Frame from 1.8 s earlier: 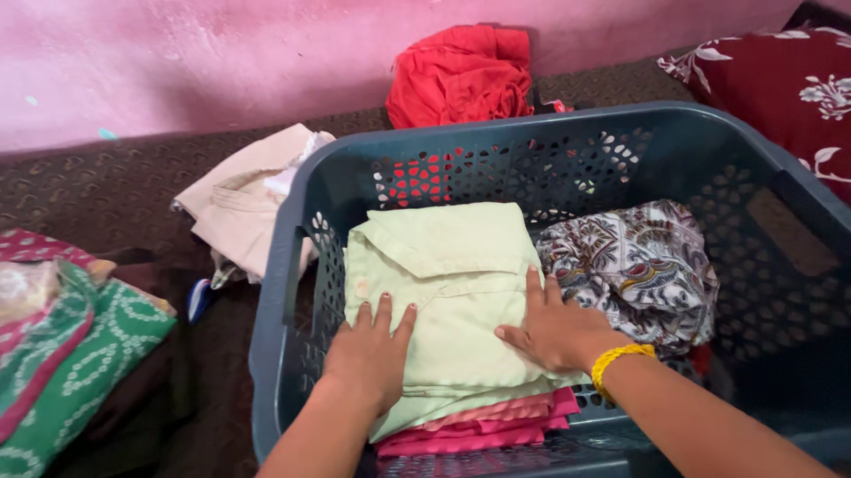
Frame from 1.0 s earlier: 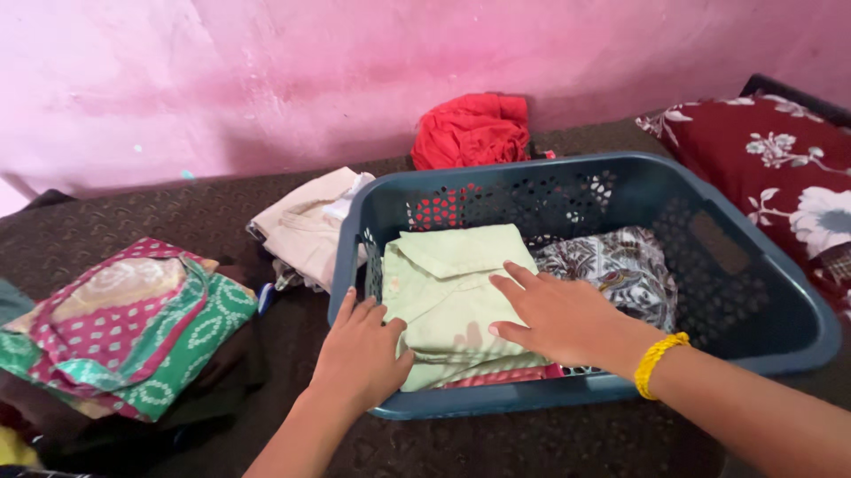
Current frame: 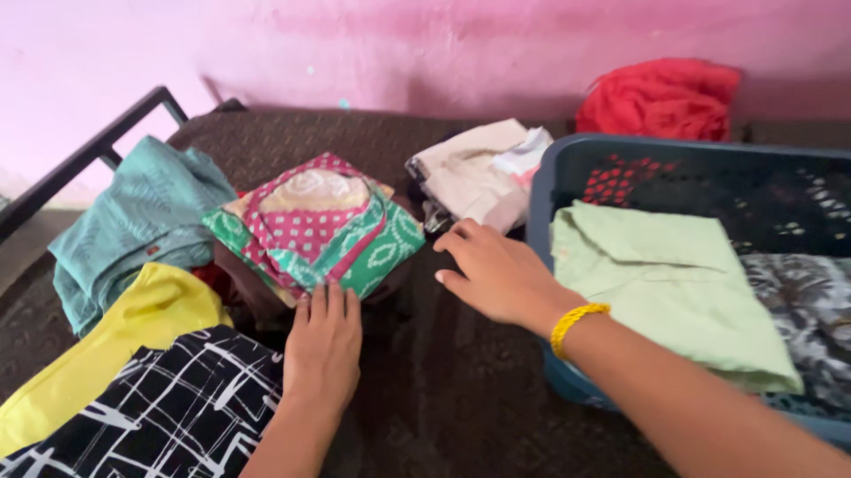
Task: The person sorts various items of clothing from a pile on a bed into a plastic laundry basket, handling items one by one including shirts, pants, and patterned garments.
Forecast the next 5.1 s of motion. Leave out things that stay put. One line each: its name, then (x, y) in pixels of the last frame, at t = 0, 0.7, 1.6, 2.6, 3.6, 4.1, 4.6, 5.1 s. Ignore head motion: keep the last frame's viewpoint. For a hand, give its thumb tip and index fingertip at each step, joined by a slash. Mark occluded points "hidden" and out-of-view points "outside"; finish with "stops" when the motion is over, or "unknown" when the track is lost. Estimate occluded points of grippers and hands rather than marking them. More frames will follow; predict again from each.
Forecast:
pink and green patterned garment: (316, 228) (315, 218) (788, 134) (656, 293) (655, 262) stops
folded brown garment: (253, 285) (253, 285) (253, 285) (253, 285) (253, 285) (253, 285) (253, 285) (309, 243)
left hand: (345, 336)/(349, 284) (334, 268)/(330, 241) (728, 99)/(787, 49) (588, 352)/(595, 307) (683, 412)/(642, 366) (689, 347)/(635, 325) (388, 298)/(371, 256) (357, 289)/(349, 218)
right hand: (442, 278)/(442, 250) (439, 275)/(437, 263) outside/(734, 150) (697, 297)/(693, 254) (740, 327)/(720, 303) (710, 279)/(691, 260) (495, 265)/(490, 256) (491, 258)/(484, 251)

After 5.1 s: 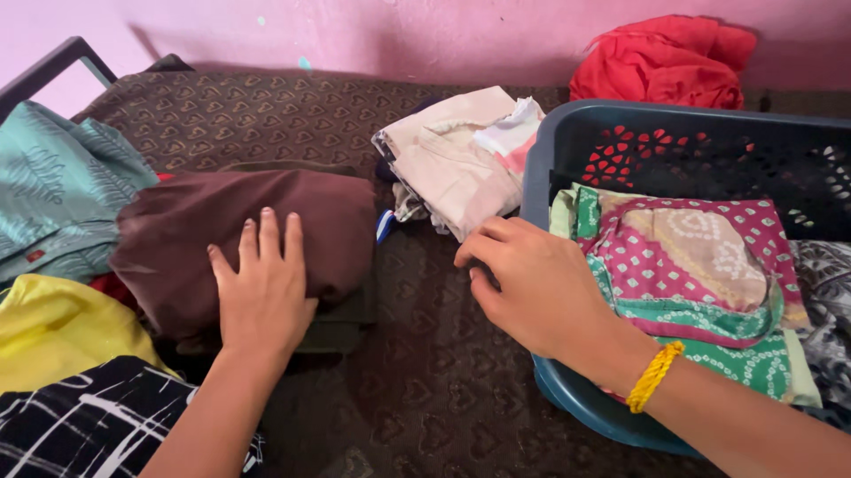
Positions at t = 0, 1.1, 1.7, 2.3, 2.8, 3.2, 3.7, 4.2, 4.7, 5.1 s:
folded brown garment: (246, 246) (743, 208) outside (844, 301) (844, 301) (844, 301) (844, 301) (844, 301) (844, 301) outside
folded olive green garment: (332, 325) (332, 325) (332, 325) (332, 325) (332, 325) (332, 325) (282, 245) (296, 252) outside outside
left hand: (310, 302)/(296, 215) (781, 242)/outside outside (725, 377)/(823, 323) (547, 317)/(581, 255) (307, 271)/(295, 237) (262, 289)/(181, 247) (296, 271)/(285, 278) outside outside
right hand: (475, 276)/(466, 266) outside/(808, 161) outside outside (649, 246)/(642, 196) (478, 248)/(462, 210) (465, 244)/(457, 221) (495, 239)/(486, 217) (798, 269)/(811, 238) (842, 387)/(782, 319)

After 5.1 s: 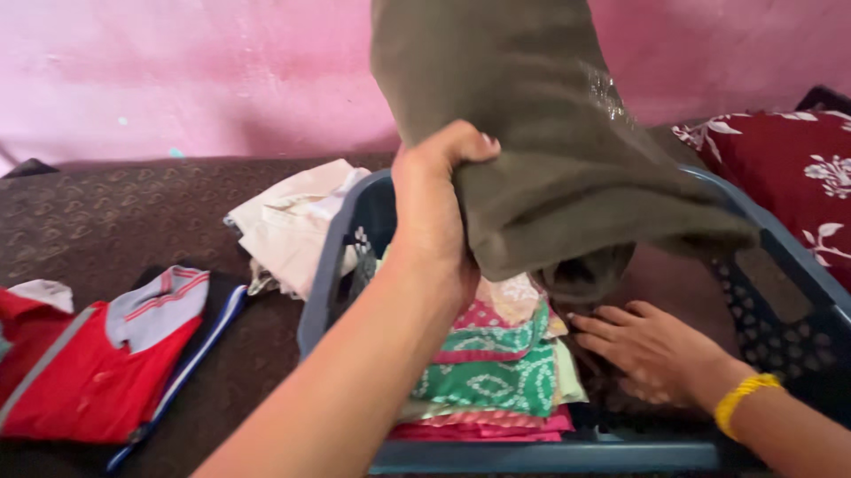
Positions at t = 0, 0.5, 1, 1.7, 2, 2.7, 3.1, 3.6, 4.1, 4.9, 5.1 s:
folded brown garment: (665, 305) (675, 296) (638, 298) stops
folded olive green garment: (545, 139) (537, 192) (455, 319) (451, 301) stops
left hand: (478, 141)/(487, 121) (470, 215)/(489, 192) (410, 349)/(366, 281) (497, 404)/(478, 280) (491, 403)/(475, 282) (481, 413)/(459, 306) (450, 411)/(438, 373) (199, 395)/(197, 351) (153, 424)/(176, 380) (143, 416)/(140, 384) outside/(76, 444)
right hand: (621, 383)/(574, 332) (602, 367)/(606, 333) (612, 322)/(600, 300) (589, 345)/(572, 285) (575, 351)/(548, 316) (550, 280)/(545, 248) (438, 334)/(426, 287) (266, 311)/(253, 285) (264, 325)/(275, 316) (266, 329)/(277, 329) (266, 335)/(276, 334)

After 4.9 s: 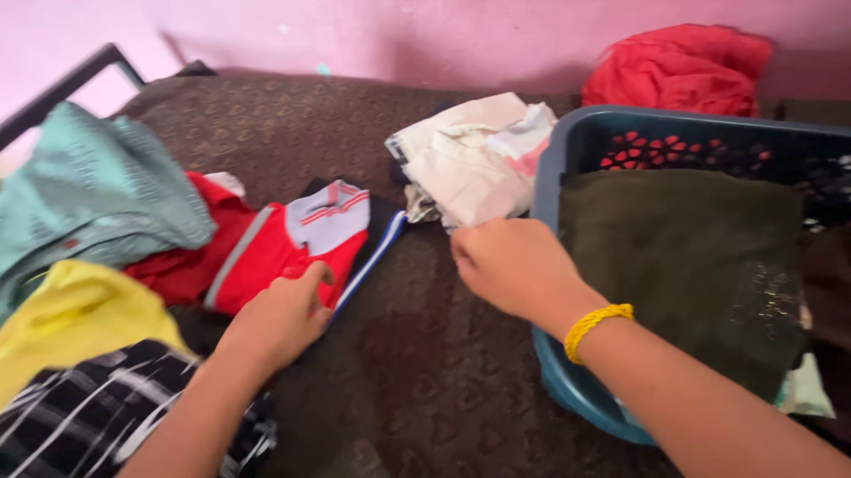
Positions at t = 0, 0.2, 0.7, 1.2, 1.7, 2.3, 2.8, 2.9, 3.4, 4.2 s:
black and white checked garment: (106, 412) (106, 412) (65, 473) (217, 456) (422, 301) (701, 201) (825, 311) (818, 301) outside outside
left hand: (322, 317)/(318, 287) (270, 409)/(268, 330) outside/(245, 408) (276, 391)/(312, 342) (443, 214)/(454, 176) (822, 58)/(760, 84) outside/(732, 194) (828, 301)/(721, 206) (597, 248)/(578, 192) (317, 331)/(336, 294)
right hand: (465, 259)/(471, 262) (466, 266)/(472, 267) (466, 264)/(467, 263) (463, 296)/(460, 290) (687, 189)/(573, 215) outside/(836, 186) outside outside outside (484, 267)/(480, 233)

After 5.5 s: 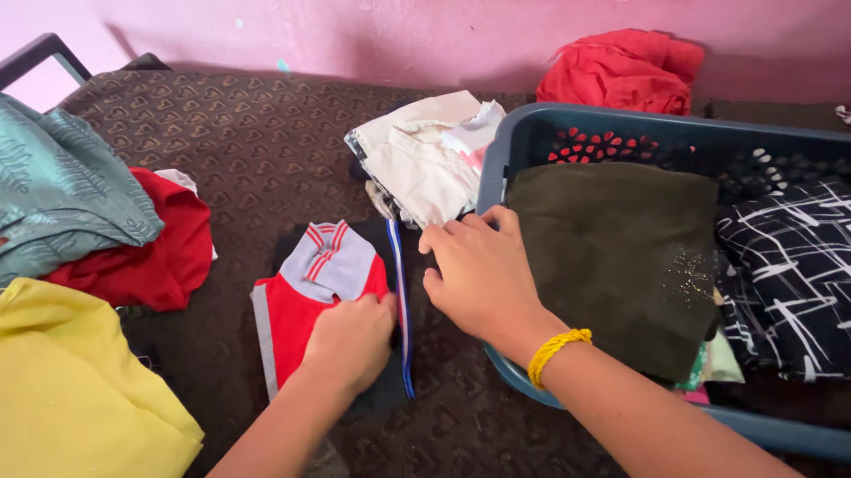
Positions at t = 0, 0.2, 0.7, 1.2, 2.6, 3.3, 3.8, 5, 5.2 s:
red polo shirt with grey collar: (319, 299) (311, 275) (474, 229) (679, 169) (662, 256) stops
black pants with blue stripe: (383, 339) (372, 323) (372, 323) (372, 323) (372, 323) (372, 323) (327, 290) (358, 261) (374, 186)
left hand: (383, 336)/(383, 316) (351, 299)/(366, 259) (560, 306)/(567, 265) (678, 258)/(662, 151) (563, 290)/(562, 252) (351, 413)/(348, 311) (323, 351)/(333, 336) (314, 284)/(317, 250) (297, 201)/(294, 182)
right hand: (433, 271)/(432, 253) (419, 282)/(424, 257) (502, 225)/(488, 212) (710, 185)/(717, 93) (606, 252)/(622, 204) (426, 267)/(430, 247) (432, 264)/(431, 259) (430, 280)/(429, 266) (434, 266)/(433, 243)

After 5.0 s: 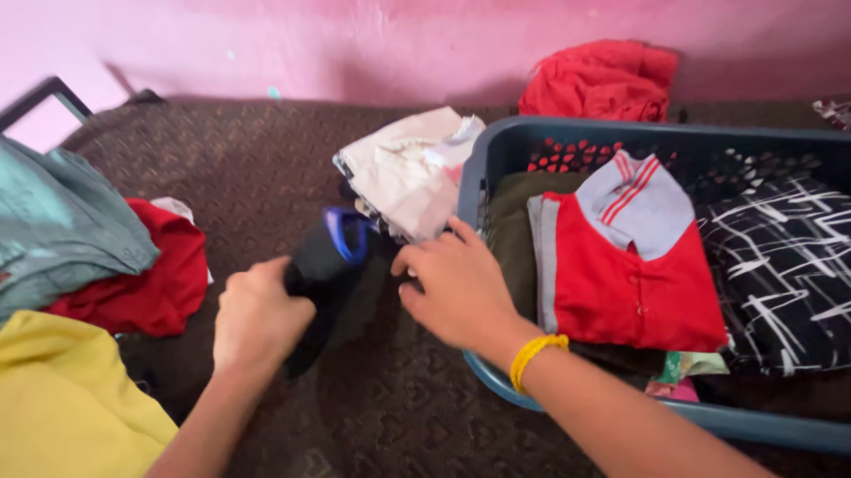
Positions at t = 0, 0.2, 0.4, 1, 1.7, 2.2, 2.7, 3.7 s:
black pants with blue stripe: (319, 279) (312, 210) (454, 121) outside (845, 294) outside outside hidden
yellow garment: (69, 405) (69, 405) (69, 405) (69, 405) (69, 405) (69, 405) (69, 405) outside
left hand: (292, 302)/(296, 268) (264, 224)/(263, 204) (397, 164)/(405, 125) outside (759, 401)/(753, 353) (521, 364)/(544, 337) (55, 424)/(86, 365) (86, 321)/(124, 299)
right hand: (403, 293)/(403, 279) (402, 279)/(403, 256) (551, 111)/(481, 150) outside (817, 374)/(813, 273) (663, 256)/(670, 205) (384, 324)/(364, 266) (296, 281)/(294, 317)

